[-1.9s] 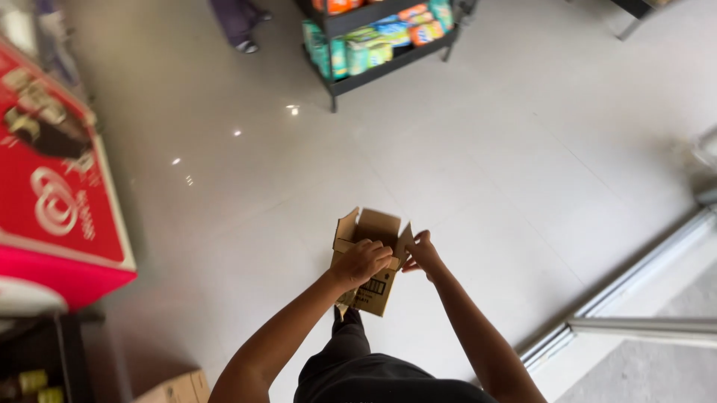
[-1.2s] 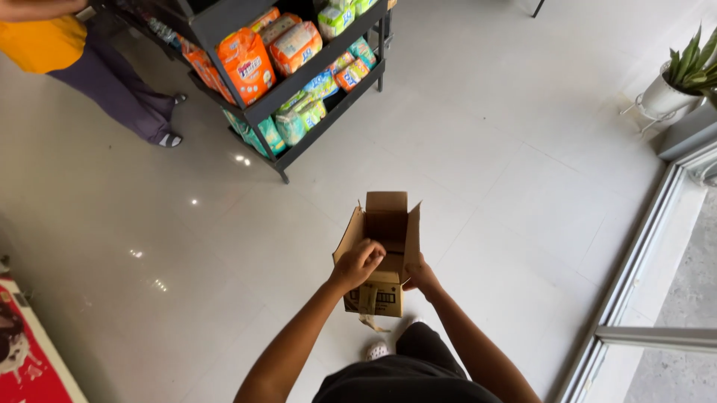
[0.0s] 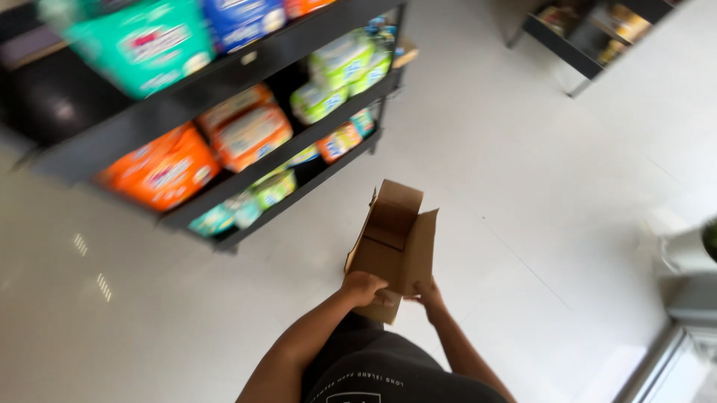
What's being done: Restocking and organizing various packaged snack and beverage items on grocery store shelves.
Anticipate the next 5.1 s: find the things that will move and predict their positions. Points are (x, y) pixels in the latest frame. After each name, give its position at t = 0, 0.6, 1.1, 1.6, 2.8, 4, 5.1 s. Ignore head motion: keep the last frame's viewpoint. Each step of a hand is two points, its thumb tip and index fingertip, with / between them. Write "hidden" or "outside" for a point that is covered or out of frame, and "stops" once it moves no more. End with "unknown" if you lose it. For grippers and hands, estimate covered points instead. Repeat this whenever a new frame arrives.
open cardboard box: (391, 249) (503, 125) (499, 27) outside outside outside outside
left hand: (377, 295)/(385, 285) (484, 158)/(485, 154) (513, 54)/(500, 54) outside outside outside outside
right hand: (415, 283)/(421, 271) (518, 152)/(521, 152) (527, 50)/(524, 52) outside outside outside outside

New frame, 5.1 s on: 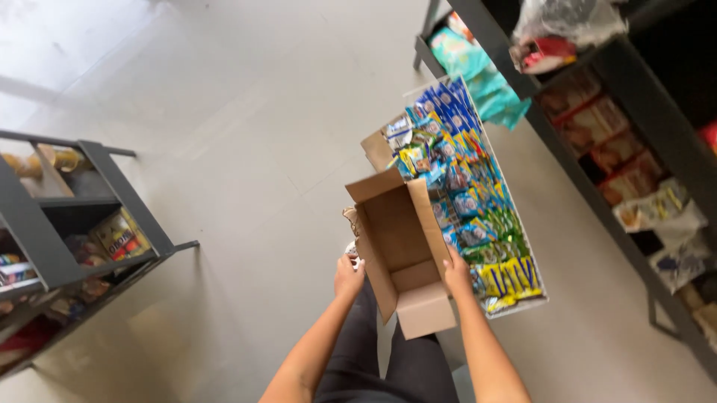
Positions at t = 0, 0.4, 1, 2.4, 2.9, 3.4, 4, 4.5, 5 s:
open cardboard box: (400, 249) (399, 240) (408, 228) (416, 245) (416, 250) (421, 252) (427, 241) stops
bundle of light blue sachets: (448, 237) (448, 237) (461, 235) (441, 280) (439, 246) (430, 233) (443, 198) stops
small stack of light blue sachets: (437, 176) (437, 176) (437, 176) (437, 176) (437, 176) (437, 176) (437, 176) (437, 163) (418, 196)
left hand: (363, 261)/(356, 259) (436, 273)/(431, 251) (457, 250)/(442, 235) (441, 254)/(446, 244) (379, 244)/(386, 232) (394, 223)/(393, 210) (403, 166)/(402, 157) (382, 167)/(379, 159) (396, 164)/(391, 134)
right hand: (445, 261)/(445, 246) (441, 255)/(444, 242) (463, 238)/(470, 229) (445, 299)/(461, 281) (440, 263)/(453, 257) (438, 251)/(446, 241) (446, 179)/(446, 170) (443, 163)/(438, 161) (442, 194)/(430, 190)

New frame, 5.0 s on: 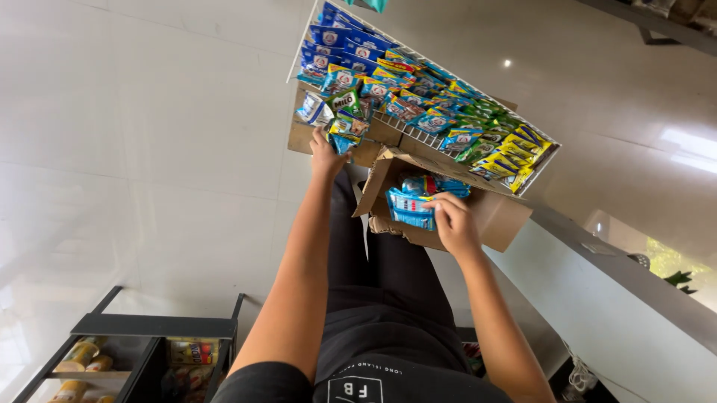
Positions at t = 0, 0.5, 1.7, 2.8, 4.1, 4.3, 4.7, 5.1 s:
open cardboard box: (439, 201) (439, 201) (439, 201) (439, 201) (428, 205) (395, 191) (366, 176) (364, 172)
small stack of light blue sachets: (410, 209) (401, 200) (391, 191) hidden hidden hidden hidden hidden
bunch of mixed green, white and blue sachets: (337, 119) (338, 118) (330, 116) (398, 190) (323, 154) stops
single dark blue sachet: hidden hidden hidden (349, 132) (437, 191) (371, 181) stops
left hand: (350, 155)/(320, 129) (342, 149)/(335, 146) (321, 122)/(315, 120) (393, 199)/(396, 192) (365, 188)/(360, 179) (330, 176)/(325, 165) (288, 157)/(279, 149) (306, 98)/(301, 81)
right hand: (436, 206)/(421, 207) (403, 193)/(392, 188) (344, 132)/(333, 103) (418, 184)/(403, 182) (431, 203)/(435, 208) (433, 196)/(445, 167) (402, 169)/(392, 151) (353, 88)/(359, 49)

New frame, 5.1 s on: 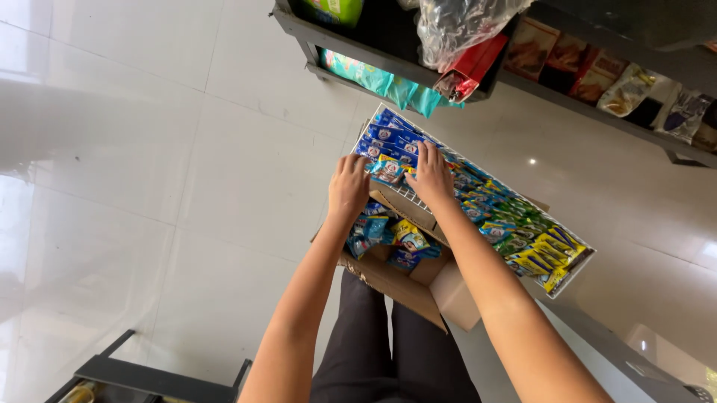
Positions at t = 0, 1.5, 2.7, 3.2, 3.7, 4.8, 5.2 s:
bunch of dark blue milk sachets: (390, 139) (399, 138) (412, 139) (417, 266) (435, 258) stops
bunch of light blue sachets with red and yellow strip: (431, 172) (431, 172) (431, 172) (431, 172) (431, 172) (413, 164) (420, 174)
left hand: (369, 176)/(368, 162) (385, 144)/(401, 137) (388, 151)/(390, 151) (394, 268)/(392, 266) (411, 239)/(405, 228) (416, 230)/(414, 216) (399, 228)/(396, 216)
right hand: (409, 172)/(419, 142) (408, 159)/(405, 139) (445, 156)/(450, 167) (449, 277)/(459, 281) (484, 205)/(482, 181) (419, 162)/(403, 144) (429, 170)/(426, 164)

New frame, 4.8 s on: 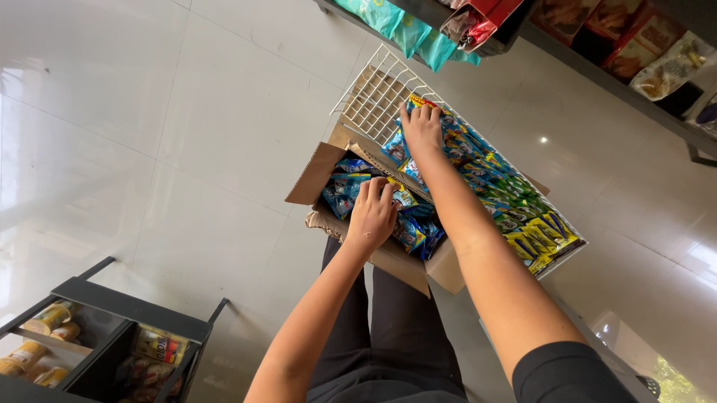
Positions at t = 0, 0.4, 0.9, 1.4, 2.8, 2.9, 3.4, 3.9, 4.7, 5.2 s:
bunch of light blue sachets with red and yellow strip: (410, 129) (414, 142) (427, 248) (422, 238) hidden hidden hidden hidden hidden hidden
bunch of light blue and brown sachets: (449, 169) (449, 169) (449, 169) (451, 173) (447, 246) (423, 247) (442, 245) (427, 241) hidden hidden
bunch of light blue and yellow sachets: (481, 189) (481, 189) (481, 189) (481, 189) (481, 189) (481, 189) (481, 189) (468, 201) (378, 265) (365, 224)
left hand: (398, 204)/(396, 189) (379, 199)/(377, 187) (378, 191)/(374, 178) (410, 199)/(412, 191) (384, 201)/(394, 187) (383, 200)/(391, 192) (432, 228)/(436, 224) (404, 232)/(406, 231) (331, 240)/(329, 238) (338, 243)/(330, 231)
right hand: (417, 128)/(402, 104) (425, 138)/(423, 131) (419, 256)/(446, 246) (438, 166)/(444, 153) (441, 259)/(463, 233) (427, 269)/(436, 243) (475, 214)/(479, 176) (473, 191)/(472, 190) (390, 265)/(378, 263) (388, 266)/(374, 238)

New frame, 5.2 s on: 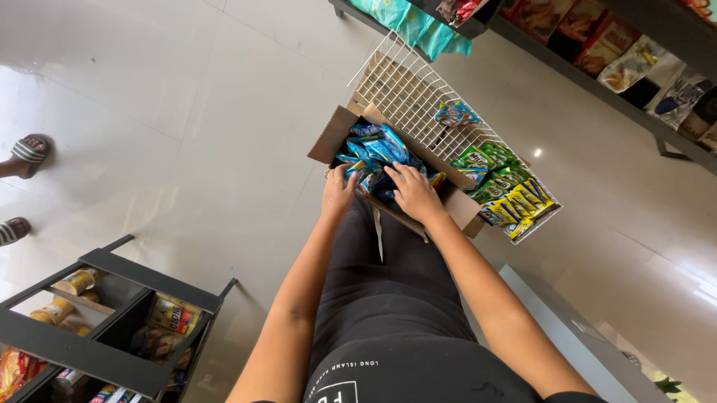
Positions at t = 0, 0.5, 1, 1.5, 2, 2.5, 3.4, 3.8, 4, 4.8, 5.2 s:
light blue milk sachet: (473, 176) (473, 176) (473, 176) (473, 176) (473, 176) (473, 176) (486, 182) (429, 184) stops
light blue and brown sachet: (456, 114) (456, 114) (456, 114) (456, 114) (456, 114) (456, 114) (456, 114) (456, 114) (456, 114) (467, 102) (469, 115)
left hand: (356, 173)/(349, 167) (375, 188)/(384, 179) (468, 216)/(491, 192) (564, 372)/(606, 369) (614, 399)/outside (461, 197)/(481, 168) (438, 179)/(438, 169) (443, 119)/(450, 108) (456, 122)/(456, 103) (472, 113)/(469, 84) (459, 124)/(464, 114)
right hand: (396, 190)/(385, 167) (414, 194)/(409, 180) (481, 220)/(495, 197) outside outside (498, 216)/(515, 188) (492, 198)/(491, 191) (496, 146)/(498, 141) (506, 143)/(512, 142) (493, 157)/(493, 133) (487, 152)/(491, 143)

